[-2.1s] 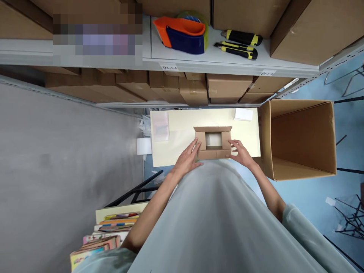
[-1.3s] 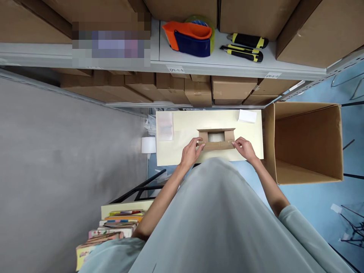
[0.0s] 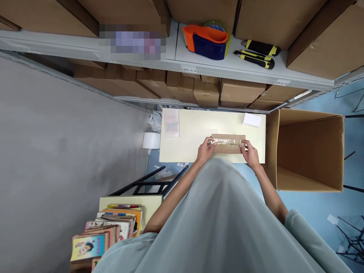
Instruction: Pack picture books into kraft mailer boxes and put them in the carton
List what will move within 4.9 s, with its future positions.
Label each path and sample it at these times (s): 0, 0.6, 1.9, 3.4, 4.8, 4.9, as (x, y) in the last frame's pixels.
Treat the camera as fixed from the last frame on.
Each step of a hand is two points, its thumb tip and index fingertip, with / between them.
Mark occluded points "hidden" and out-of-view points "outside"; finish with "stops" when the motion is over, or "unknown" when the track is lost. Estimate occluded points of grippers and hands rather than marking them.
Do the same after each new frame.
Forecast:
small kraft mailer box: (228, 143) (244, 144) (207, 139) stops
orange and blue tape dispenser: (206, 41) (206, 41) (206, 41) (205, 123) (204, 155) (205, 156)
left hand: (216, 143)/(214, 143) (233, 143)/(232, 142) (190, 133)/(189, 131) (179, 131)/(182, 123) (183, 157)/(187, 158) (183, 157)/(186, 159)
right hand: (241, 145)/(241, 143) (258, 144)/(257, 143) (223, 134)/(223, 131) (205, 137)/(211, 125) (208, 170)/(215, 158) (209, 171)/(217, 159)

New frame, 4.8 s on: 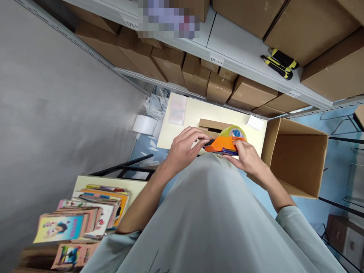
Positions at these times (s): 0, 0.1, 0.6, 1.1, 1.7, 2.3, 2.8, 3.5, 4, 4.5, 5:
small kraft mailer box: (213, 128) (213, 128) (213, 128) (213, 128) (213, 128) (212, 128) (217, 129) (217, 128) (218, 129) (222, 130) (216, 129)
orange and blue tape dispenser: (226, 142) (226, 143) (229, 145) (221, 130) (219, 128) (219, 128) (220, 129) (254, 132) (246, 132) (249, 134) (253, 99)
left hand: (208, 139)/(208, 142) (207, 140)/(206, 143) (188, 136)/(188, 139) (191, 126)/(190, 130) (198, 126)/(197, 129) (198, 126)/(197, 122) (211, 141)/(208, 114) (210, 139)/(208, 116) (212, 140)/(209, 116) (220, 142)/(214, 117) (247, 130)/(259, 96)
right hand: (224, 158)/(229, 148) (224, 158)/(230, 149) (229, 154)/(236, 149) (217, 133)/(227, 133) (214, 130)/(225, 131) (214, 130)/(224, 131) (214, 130)/(224, 131) (248, 134)/(256, 137) (240, 134)/(245, 134) (244, 135)/(247, 135) (252, 102)/(258, 99)

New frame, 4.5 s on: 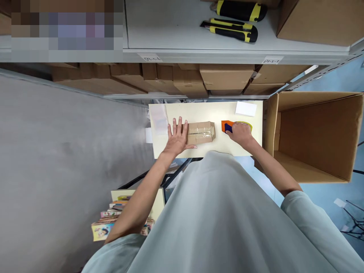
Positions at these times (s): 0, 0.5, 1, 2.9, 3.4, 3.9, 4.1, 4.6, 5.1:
small kraft mailer box: (199, 133) (190, 134) (190, 134) (193, 131) (204, 126) (205, 131) (203, 131) (203, 136) (203, 136)
orange and blue tape dispenser: (235, 127) (207, 91) (146, 7) (151, 12) stops
left hand: (200, 146)/(187, 120) (212, 135)/(197, 92) (160, 53)/(146, 19) (174, 136)/(176, 124) (191, 139)/(191, 134) (185, 126)/(190, 126) (183, 126)/(190, 126) (187, 138)/(188, 136) (182, 138)/(181, 134)
right hand: (227, 131)/(233, 130) (200, 99)/(214, 90) (150, 27)/(159, 6) (215, 128)/(215, 118) (217, 139)/(220, 132) (220, 128)/(220, 128) (220, 124)/(218, 128) (217, 137)/(221, 137) (227, 135)/(230, 134)

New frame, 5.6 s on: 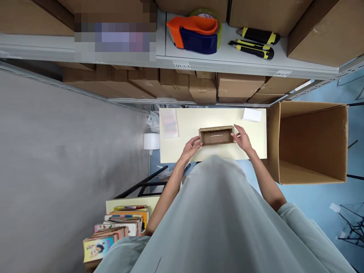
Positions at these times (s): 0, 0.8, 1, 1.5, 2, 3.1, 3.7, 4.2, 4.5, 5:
pale pink plastic-wrapped picture book: (169, 123) (169, 123) (169, 123) (167, 123) (166, 124) (218, 132) (212, 138) (215, 138) stops
left hand: (202, 143)/(200, 137) (202, 151)/(197, 136) (188, 143)/(181, 133) (164, 131)/(161, 126) (160, 127)/(162, 126) (210, 152)/(211, 147) (207, 153)/(210, 151) (207, 152)/(208, 151) (198, 145)/(190, 136) (208, 150)/(203, 138)
right hand: (232, 133)/(232, 128) (235, 123)/(237, 123) (229, 118)/(231, 117) (171, 128)/(172, 126) (166, 128)/(168, 129) (230, 133)/(226, 130) (221, 138)/(218, 138) (227, 142)/(223, 140) (238, 134)/(241, 127) (231, 125)/(230, 123)

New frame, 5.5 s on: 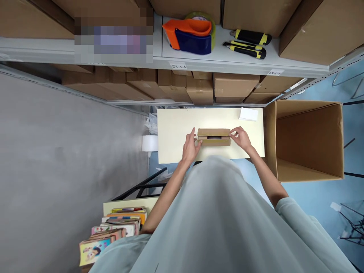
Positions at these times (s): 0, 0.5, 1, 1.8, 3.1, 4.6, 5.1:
orange and blue tape dispenser: (189, 35) (189, 35) (189, 35) (189, 35) (209, 121) (217, 159) (218, 158)
left hand: (200, 141)/(197, 130) (201, 137)/(201, 135) (200, 138)/(199, 138) (193, 125)/(192, 123) (184, 124)/(184, 116) (195, 168)/(202, 162) (196, 170)/(199, 169)
right hand: (230, 134)/(230, 133) (227, 137)/(230, 138) (225, 137)/(228, 138) (225, 122)/(228, 121) (205, 133)/(213, 120) (217, 170)/(220, 162) (217, 167)/(220, 163)

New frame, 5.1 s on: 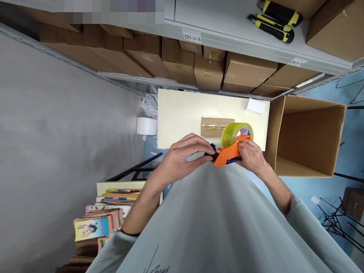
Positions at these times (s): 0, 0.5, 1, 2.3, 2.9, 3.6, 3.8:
orange and blue tape dispenser: (232, 146) (226, 145) (227, 149) (226, 128) (229, 130) (259, 128) (254, 128)
left hand: (212, 156)/(215, 156) (207, 146)/(208, 150) (205, 138)/(203, 143) (203, 130)/(199, 123) (220, 134)/(211, 118) (223, 134)/(211, 117) (222, 136)/(210, 118)
right hand: (227, 156)/(230, 153) (223, 160)/(228, 151) (227, 158)/(231, 149) (220, 136)/(230, 133) (224, 137)/(232, 135) (255, 135)/(263, 134) (248, 134)/(255, 133)

